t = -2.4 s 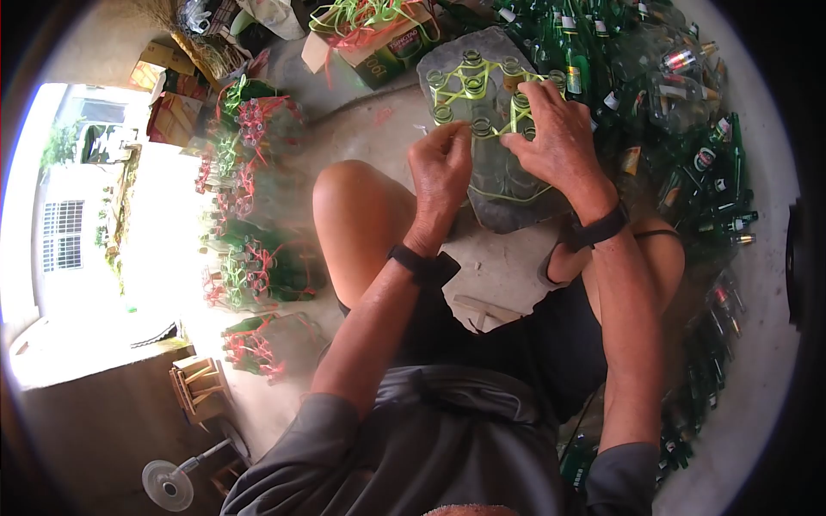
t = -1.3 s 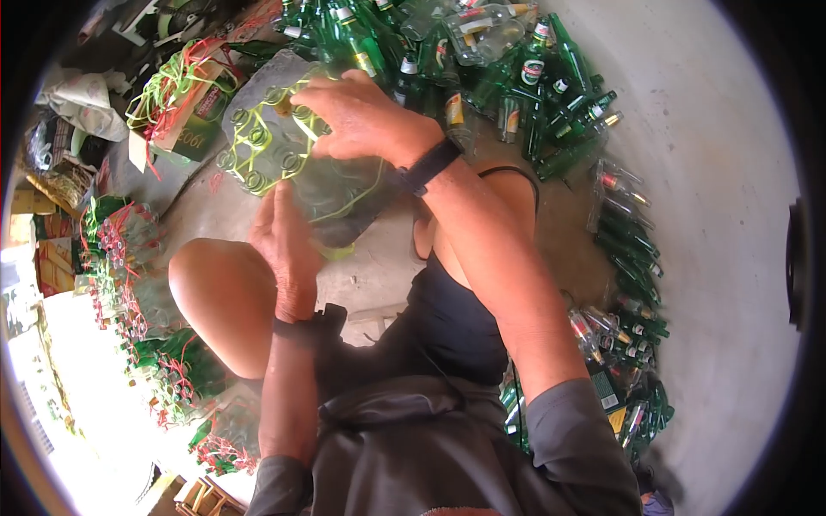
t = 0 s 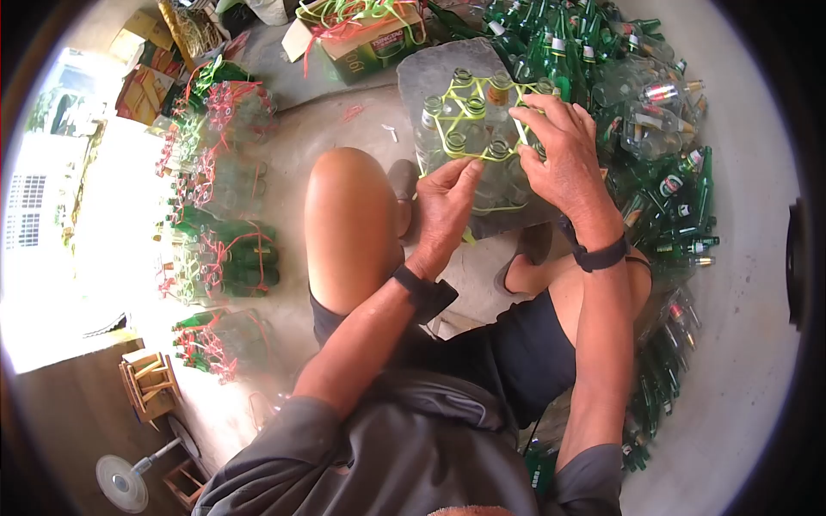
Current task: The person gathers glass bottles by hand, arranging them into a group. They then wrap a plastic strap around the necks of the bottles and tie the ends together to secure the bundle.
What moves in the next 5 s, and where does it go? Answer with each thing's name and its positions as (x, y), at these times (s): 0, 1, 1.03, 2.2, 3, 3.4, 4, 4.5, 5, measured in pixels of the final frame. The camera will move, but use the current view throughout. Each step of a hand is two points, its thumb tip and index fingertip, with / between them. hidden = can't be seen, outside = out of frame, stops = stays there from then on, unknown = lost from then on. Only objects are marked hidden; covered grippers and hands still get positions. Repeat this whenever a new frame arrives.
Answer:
light green plastic strap: (478, 156) (470, 156) (469, 156) (483, 145) stops
left hand: (477, 165)/(478, 158) (473, 163)/(474, 186) (472, 163)/(473, 187) (476, 164)/(481, 178) (484, 168)/(489, 177) (487, 172)/(490, 185) (489, 174)/(491, 187) stops
right hand: (532, 143)/(517, 107) (490, 157)/(484, 153) (490, 158)/(485, 154) (512, 106)/(517, 99) (492, 99)/(494, 99) (487, 102)/(491, 102) (482, 98)/(484, 99) (484, 97)/(481, 103) (491, 93)/(478, 97)

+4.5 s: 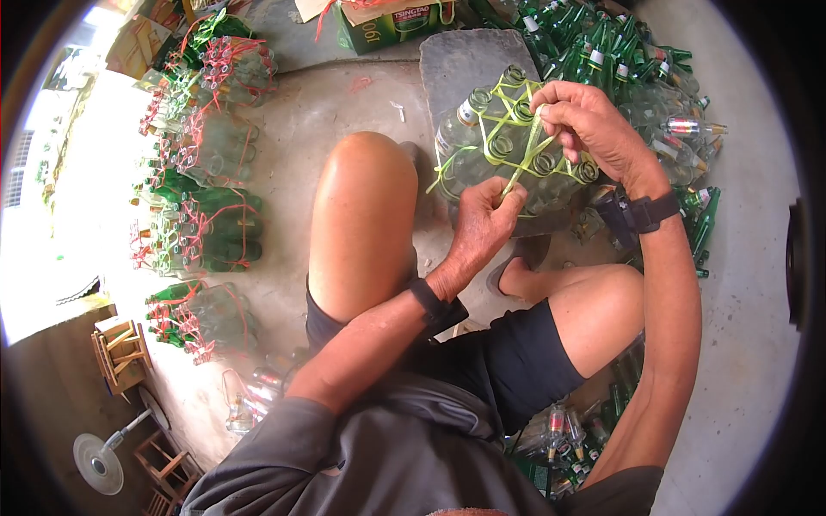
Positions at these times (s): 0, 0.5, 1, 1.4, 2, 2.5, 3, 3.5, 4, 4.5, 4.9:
light green plastic strap: (527, 157) (527, 156) (525, 157) (524, 159) (526, 159) (525, 157) (525, 158) (522, 158) (511, 158) (504, 165) (503, 167)
left hand: (521, 192)/(521, 200) (520, 192)/(520, 200) (518, 190)/(519, 201) (518, 190)/(519, 201) (521, 187)/(524, 197) (521, 182)/(529, 193) (524, 187)/(530, 200) (519, 188)/(526, 200) (492, 194)/(504, 207) (487, 202)/(498, 214) (487, 202)/(498, 215)
right hand: (544, 109)/(535, 112) (555, 108)/(535, 107) (556, 114)/(533, 107) (557, 125)/(532, 108) (538, 106)/(528, 99) (524, 93)/(522, 93) (519, 89)/(519, 93) (523, 92)/(528, 96) (530, 95)/(522, 93) (519, 128)/(520, 102) (515, 124)/(518, 97)

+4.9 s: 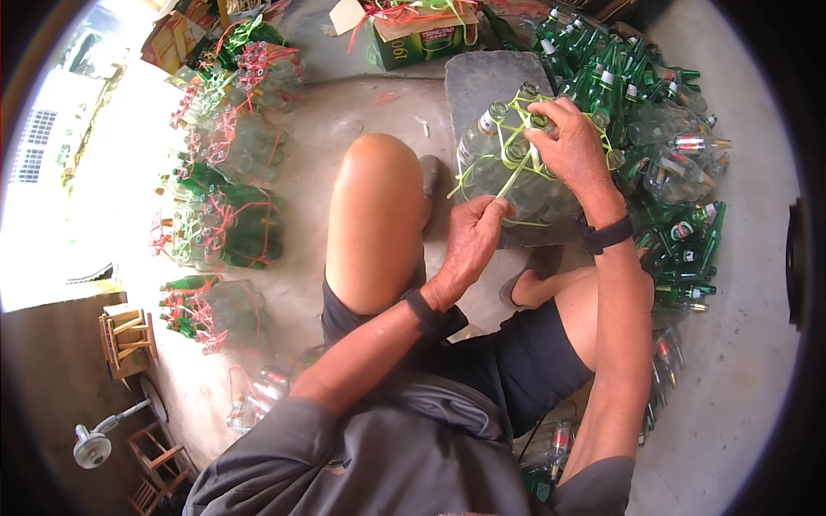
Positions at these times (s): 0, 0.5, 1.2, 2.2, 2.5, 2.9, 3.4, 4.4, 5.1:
left hand: (503, 201)/(512, 215) (499, 202)/(507, 216) (498, 198)/(510, 211) (497, 198)/(507, 210) (497, 200)/(508, 211) (496, 207)/(505, 217) (498, 213)/(505, 222) (497, 216)/(506, 224) (504, 222)/(508, 232)
right hand: (529, 132)/(532, 109) (534, 128)/(533, 106) (541, 121)/(536, 98) (546, 159)/(539, 107) (547, 160)/(540, 108) (534, 166)/(542, 116) (536, 161)/(541, 114) (538, 165)/(544, 120) (507, 190)/(517, 206)

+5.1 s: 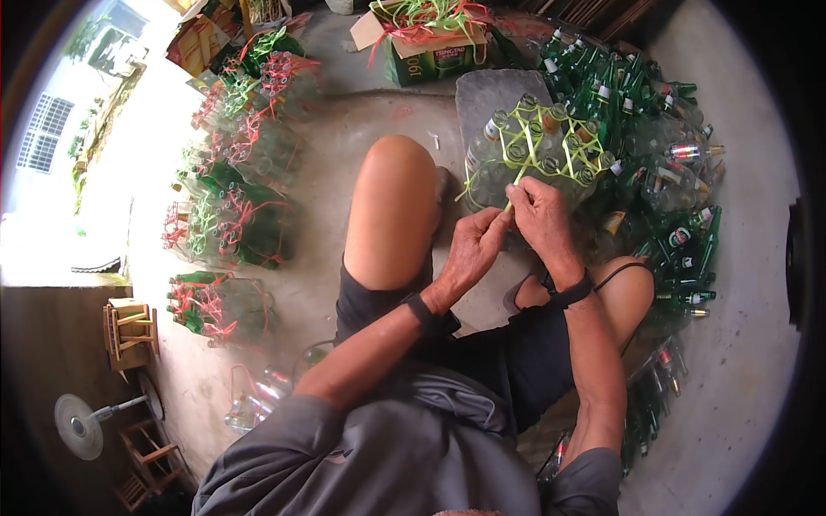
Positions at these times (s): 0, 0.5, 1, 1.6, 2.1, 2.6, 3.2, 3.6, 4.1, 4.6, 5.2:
light green plastic strap: (520, 175) (526, 164) (535, 170) (538, 147) (536, 149) (535, 147) (535, 135) (535, 137) (533, 146) stops
left hand: (507, 213)/(511, 224) (514, 161)/(528, 150) (521, 159)/(525, 156) (528, 153)/(529, 153) (527, 150)/(525, 153) (529, 153)/(525, 154) (520, 160)/(521, 155) (525, 165)/(527, 162) (528, 150)/(524, 148) (528, 150)/(525, 146) (527, 156)/(521, 156)
right hand: (510, 187)/(519, 202) (520, 179)/(518, 191) (534, 155)/(531, 174) (549, 138)/(550, 145) (551, 141)/(553, 137) (542, 149)/(544, 146) (548, 145)/(538, 133) (549, 148)/(538, 136) (541, 147)/(537, 133) stops

